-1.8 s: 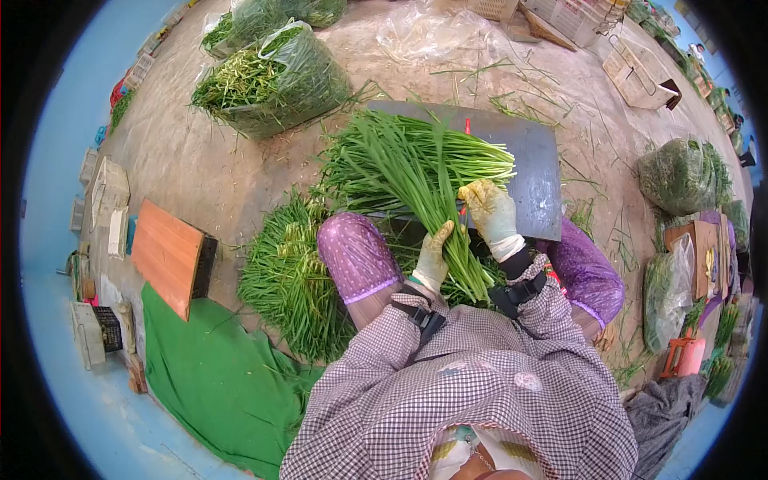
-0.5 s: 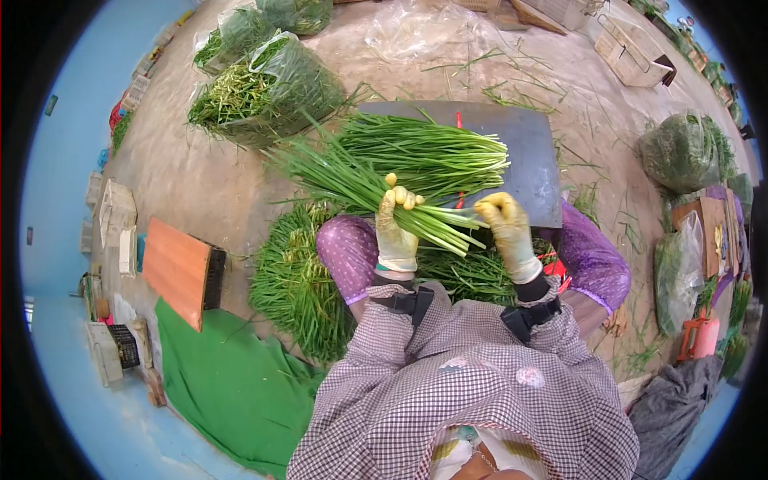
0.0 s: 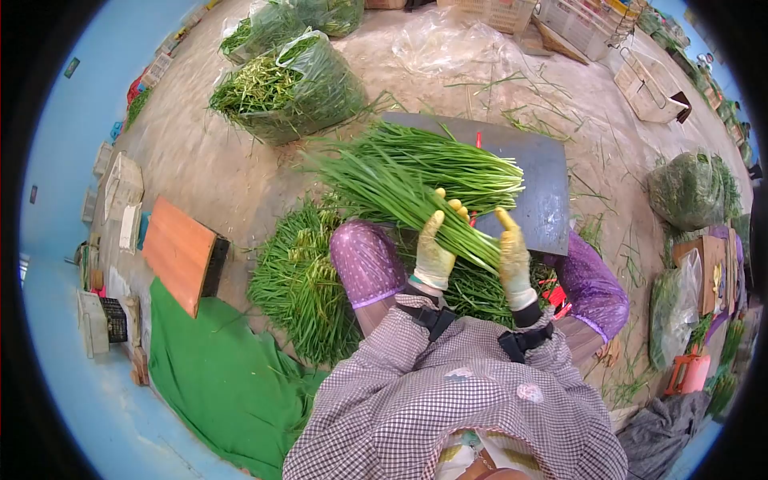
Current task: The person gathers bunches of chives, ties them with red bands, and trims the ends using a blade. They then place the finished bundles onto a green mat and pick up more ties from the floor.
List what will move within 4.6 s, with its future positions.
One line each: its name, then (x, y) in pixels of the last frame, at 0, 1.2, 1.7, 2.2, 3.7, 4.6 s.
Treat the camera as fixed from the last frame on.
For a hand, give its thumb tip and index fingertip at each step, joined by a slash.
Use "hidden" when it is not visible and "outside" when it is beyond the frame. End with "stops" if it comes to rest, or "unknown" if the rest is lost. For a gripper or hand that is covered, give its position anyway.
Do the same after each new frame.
small handful of chives: (406, 202) (436, 145) hidden hidden hidden hidden
left hand: (441, 213)/(442, 192) (472, 164)/(473, 143) (481, 180)/(474, 149) (466, 181)/(468, 162) (465, 178)/(465, 153) (467, 155)/(466, 140)
right hand: (506, 233)/(506, 213) (500, 166)/(487, 153) (498, 139)/(504, 130) (477, 139)/(480, 134) (598, 138)/(593, 133) (477, 161)/(482, 147)

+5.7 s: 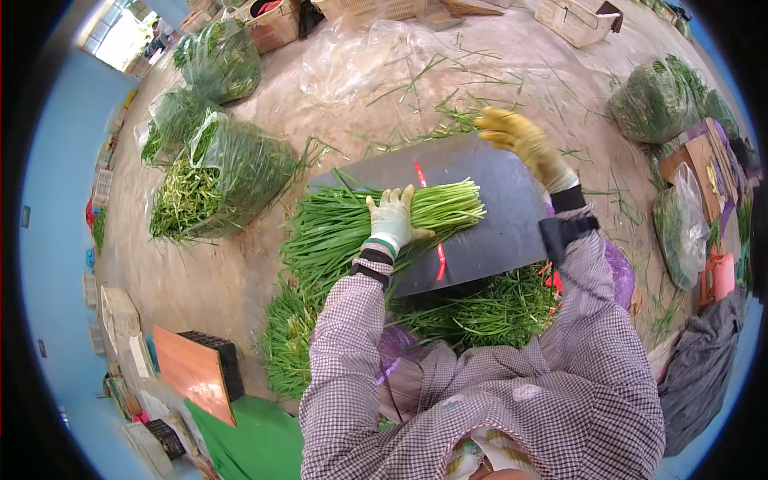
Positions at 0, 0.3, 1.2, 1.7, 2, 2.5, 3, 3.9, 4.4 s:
large bundle of chives: (374, 226) (375, 224) (373, 226) (366, 230) (364, 231) (365, 238) (357, 248) (350, 250) (351, 259)
red tie band: (420, 175) (420, 175) (420, 175) (436, 223) (431, 214) (430, 205) (437, 216) (443, 225) (446, 230)
left hand: (430, 234)/(408, 185) (429, 236)/(409, 187) (438, 236)/(417, 183) (432, 242)/(417, 184) (438, 243)/(419, 194) (436, 239)/(418, 207) (438, 238)/(420, 202) (441, 240)/(434, 219) (444, 242)/(436, 219)
right hand: (504, 135)/(488, 124) (496, 150)/(505, 136) (445, 218)/(438, 182) (435, 222)/(438, 218) (422, 216)/(425, 209) (410, 183)/(414, 178) (436, 218)/(437, 209) (430, 236)/(423, 223) (428, 236)/(427, 224)

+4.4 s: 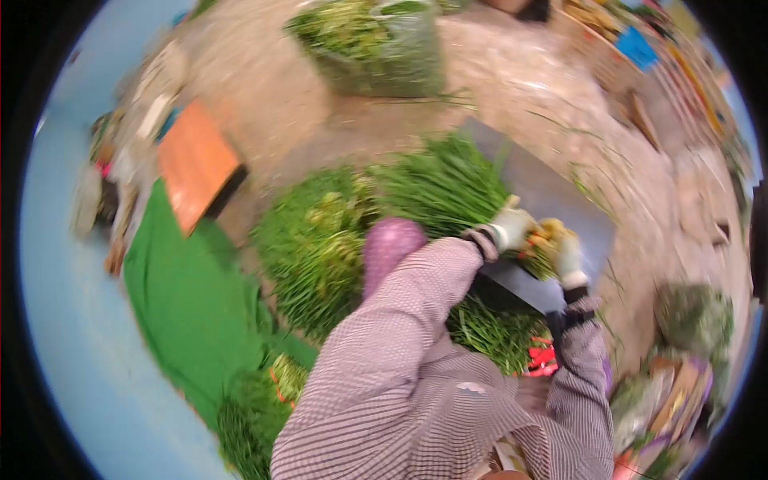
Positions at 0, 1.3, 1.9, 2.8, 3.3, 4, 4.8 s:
large bundle of chives: (458, 198) (489, 203) (491, 211) (489, 208) (500, 213) (488, 214) (516, 234)
left hand: (531, 252)/(538, 233) (545, 226)/(547, 215) (532, 247)/(532, 242) (533, 244)/(531, 237) (542, 279)/(561, 242) (522, 269)/(549, 225) (517, 263)/(543, 231)
right hand: (536, 237)/(541, 229) (539, 250)/(542, 245) (533, 228)/(537, 225) (545, 236)/(547, 236) (579, 281)/(596, 277) (610, 293)/(608, 293) (524, 407)/(519, 406)

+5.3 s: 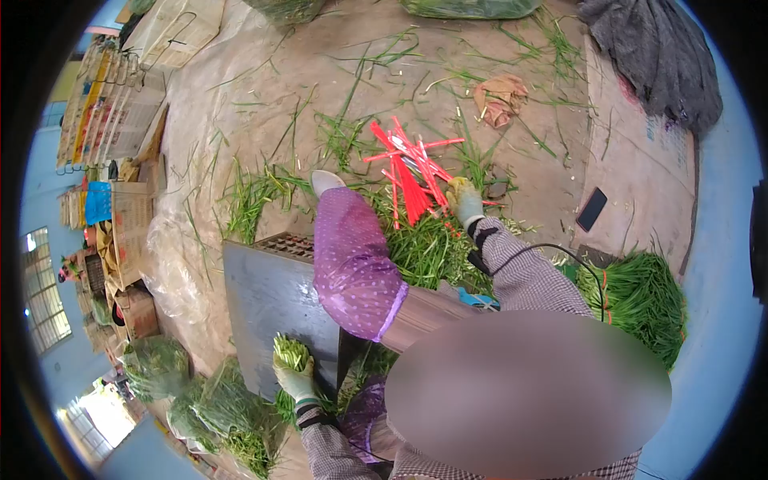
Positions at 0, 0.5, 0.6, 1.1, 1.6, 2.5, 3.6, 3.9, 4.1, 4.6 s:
large bundle of chives: (290, 378) (290, 378) (290, 380) (291, 379) (290, 384) (294, 408) (294, 405) (296, 397) (292, 403) (297, 404)
steel cleaver with dark handle: (419, 163) (419, 163) (419, 163) (415, 160) (418, 162) (328, 144) (275, 353) (282, 353) (279, 353) (279, 344)
bunch of loose red ties: (413, 172) (402, 174) (397, 176) (367, 150) stops
left hand: (307, 363)/(276, 350) (311, 362)/(275, 350) (311, 362)/(275, 351) (312, 361)/(276, 350) (287, 353)/(279, 351) (306, 363)/(270, 354) (299, 350)/(279, 352) stops
right hand: (447, 194)/(452, 181) (409, 203)/(413, 201) (411, 190)/(415, 189) (412, 194)/(414, 192) (429, 191)/(436, 183) (389, 240)/(379, 192) (301, 365)/(304, 348) (292, 364)/(294, 348) (300, 362)/(306, 346) (291, 351)/(298, 345)

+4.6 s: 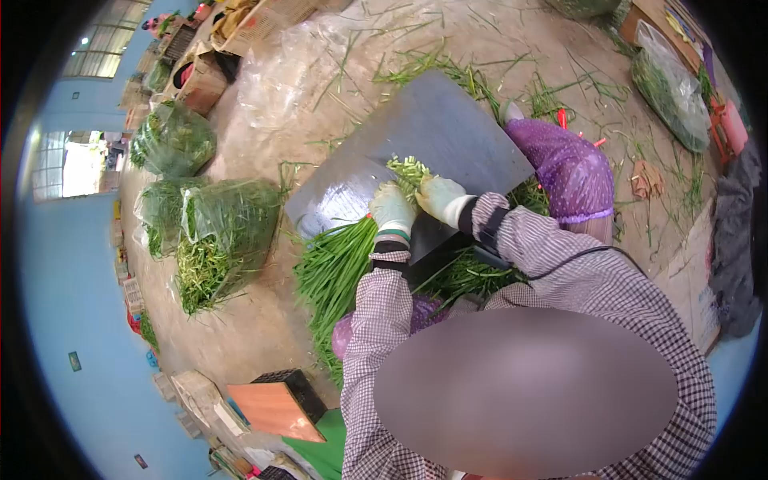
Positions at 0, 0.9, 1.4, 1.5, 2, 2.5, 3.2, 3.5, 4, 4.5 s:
large bundle of chives: (346, 254) (342, 253) (362, 278) (359, 277) (363, 290) (365, 303) (314, 358) (320, 356) (343, 406) (369, 398)
red tie band: (370, 216) hidden hidden hidden hidden hidden (326, 368) (356, 371) (388, 449) (417, 437)
steel cleaver with dark handle: (406, 180) (412, 186) (424, 173) (425, 178) (424, 185) (428, 201) (396, 183) stops
pale cut chive ends: (409, 169) (422, 164) (425, 160) (419, 163) (419, 163) (419, 163) (419, 163) (419, 163) (419, 163) hidden
left hand: (416, 200)/(390, 188) (408, 220)/(379, 189) (434, 242)/(394, 205) (422, 233)/(374, 196) (421, 242)/(382, 216) (433, 251)/(395, 224) (429, 285)/(426, 275) (420, 298)/(425, 283) (393, 315)/(395, 288) (417, 306)/(414, 285)
right hand: (419, 193)/(426, 195) (433, 209)/(445, 203) (444, 198)/(455, 193) (450, 206)/(460, 199) (446, 212)/(461, 203) (441, 230)/(455, 225) (386, 257)/(340, 247) (374, 270)/(349, 239) (422, 299)/(425, 288) (367, 231)/(368, 214)

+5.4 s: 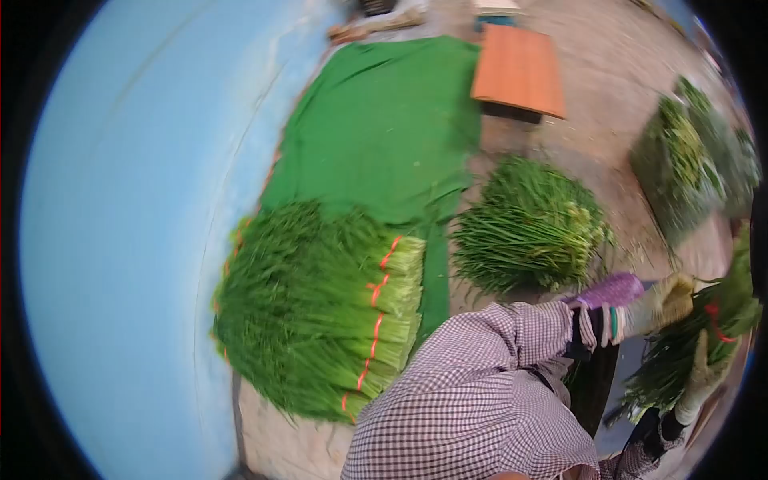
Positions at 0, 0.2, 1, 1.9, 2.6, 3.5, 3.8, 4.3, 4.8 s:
large bundle of chives: (696, 336) (682, 267) (476, 216) (249, 226) (249, 226) hidden hidden hidden hidden
red tie band: (716, 322) (693, 255) (409, 194) (210, 236) (210, 236) hidden hidden hidden hidden
steel cleaver with dark handle: (658, 389) (658, 389) (658, 389) (658, 389) (658, 389) (658, 389) (656, 399) (659, 454) (646, 433)
left hand: (681, 308)/(693, 288) (677, 334)/(666, 207) (513, 227)/(523, 223) (295, 266)/(284, 278) (409, 218)/(394, 212) (676, 340)/(679, 331) (659, 353)/(669, 335) (610, 439)/(612, 446) (596, 423)/(615, 429)
right hand: (709, 339)/(732, 323) (687, 287)/(722, 252) (533, 265)/(538, 222) (623, 311)/(629, 284) (655, 347)/(660, 331) (634, 425)/(640, 433) (632, 416)/(643, 415) (638, 459)/(646, 460) (626, 434)/(630, 436)

